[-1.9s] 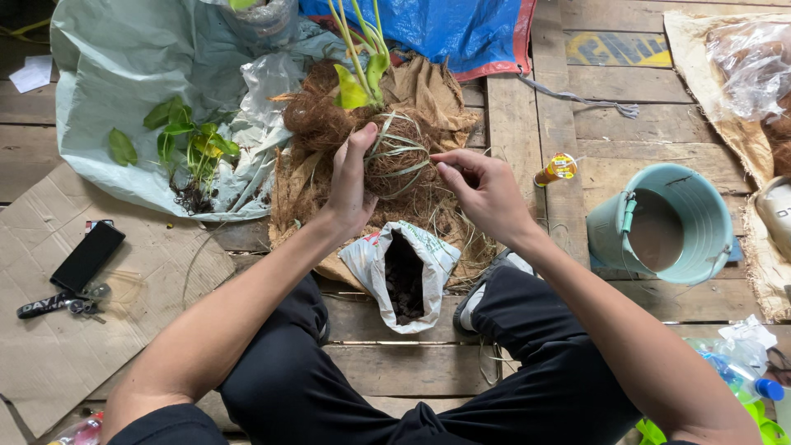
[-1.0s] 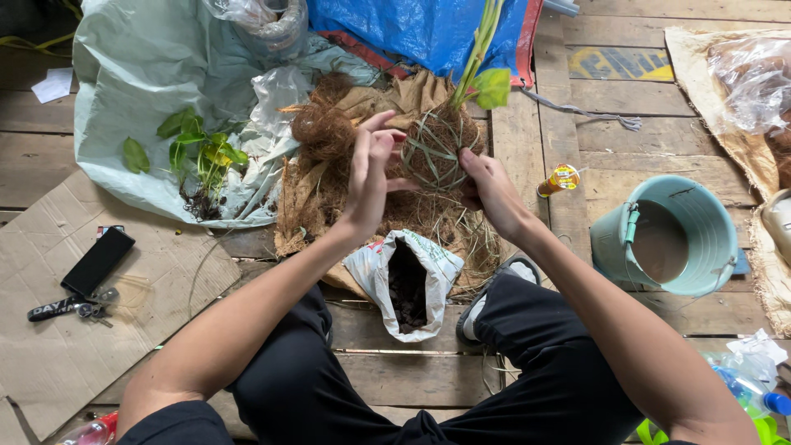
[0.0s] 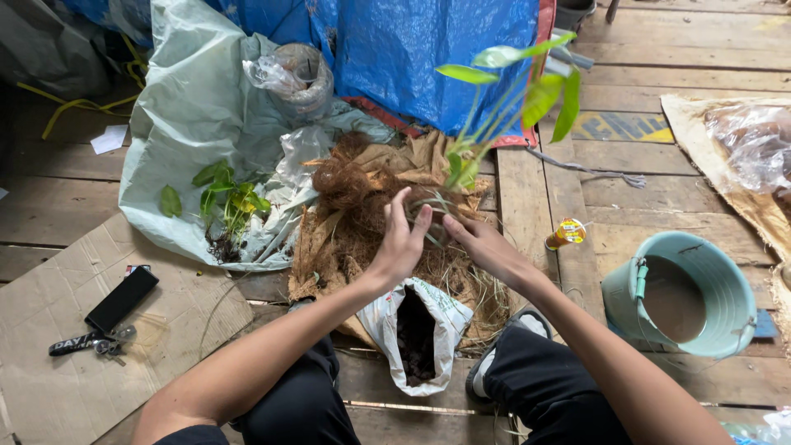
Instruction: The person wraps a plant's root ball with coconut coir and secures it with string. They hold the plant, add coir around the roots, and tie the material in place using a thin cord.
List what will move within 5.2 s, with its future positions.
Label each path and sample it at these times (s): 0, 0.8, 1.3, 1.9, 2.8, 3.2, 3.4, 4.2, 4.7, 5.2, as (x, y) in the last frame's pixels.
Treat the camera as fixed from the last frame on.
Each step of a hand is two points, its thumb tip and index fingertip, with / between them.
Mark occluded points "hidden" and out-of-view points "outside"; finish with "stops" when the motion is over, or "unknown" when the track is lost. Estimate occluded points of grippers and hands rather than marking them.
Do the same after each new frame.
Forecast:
leafy plant with string-wrapped coir root ball: (434, 216) (427, 216) (426, 207) (422, 192) (467, 230) (452, 220) (442, 209) (476, 224) (457, 229) (441, 215)
left hand: (431, 211)/(408, 189) (401, 190)/(436, 209) (406, 186)/(434, 191) (427, 193)/(406, 177) (458, 223)/(463, 219) (459, 226)/(441, 199) (455, 216)/(427, 188) (448, 219)/(450, 197) (446, 216)/(447, 210) (455, 219)/(422, 191)
right hand: (449, 219)/(448, 222) (447, 204)/(440, 221) (449, 201)/(444, 209) (453, 200)/(458, 230) (485, 236)/(490, 259) (485, 236)/(481, 253) (481, 242)/(471, 237) (497, 231)/(509, 259) (477, 239)/(483, 258) (477, 239)/(475, 233)

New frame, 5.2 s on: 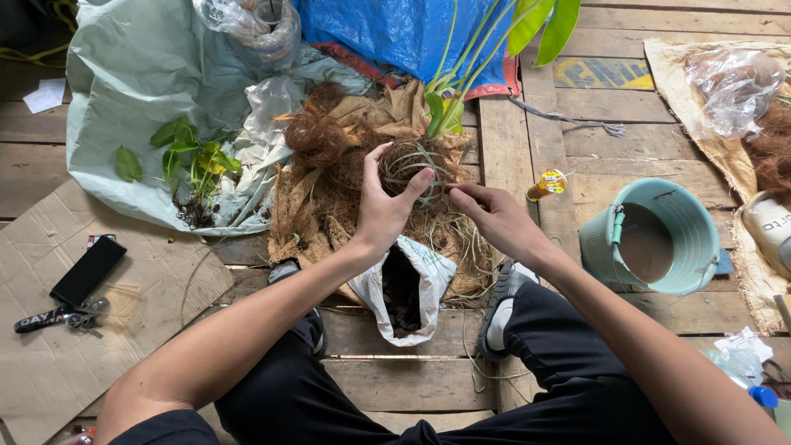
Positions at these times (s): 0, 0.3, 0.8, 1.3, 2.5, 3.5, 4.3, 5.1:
leafy plant with string-wrapped coir root ball: (413, 171) (441, 178) (440, 191) (409, 170) (416, 173) (409, 173) (453, 161) (388, 149)
left hand: (429, 175)/(392, 144) (450, 197)/(417, 151) (428, 175)/(441, 182) (429, 183)/(393, 145) (413, 174)/(395, 152) (384, 144)/(417, 158) (435, 195)/(411, 151) (400, 155)/(370, 146)
right hand: (454, 196)/(451, 189) (464, 185)/(459, 211) (466, 190)/(474, 213) (462, 185)/(444, 190) (449, 191)/(442, 190) (450, 192)/(439, 180) (481, 161)/(482, 195) (441, 194)/(425, 196)

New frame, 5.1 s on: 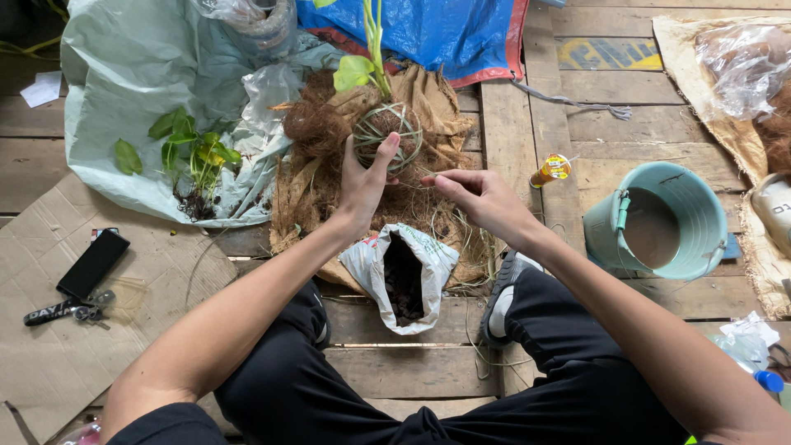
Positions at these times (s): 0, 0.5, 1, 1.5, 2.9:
leafy plant with string-wrapped coir root ball: (387, 137) (422, 163) (436, 184) (405, 161) (414, 153)
left hand: (399, 144)/(369, 134) (442, 195)/(403, 129) (418, 164)/(420, 150) (415, 161)/(393, 138) (410, 155)/(414, 154)
right hand: (440, 183)/(424, 184) (443, 165)/(441, 190) (463, 168)/(456, 189) (447, 177)/(447, 161) (426, 190)/(428, 166)

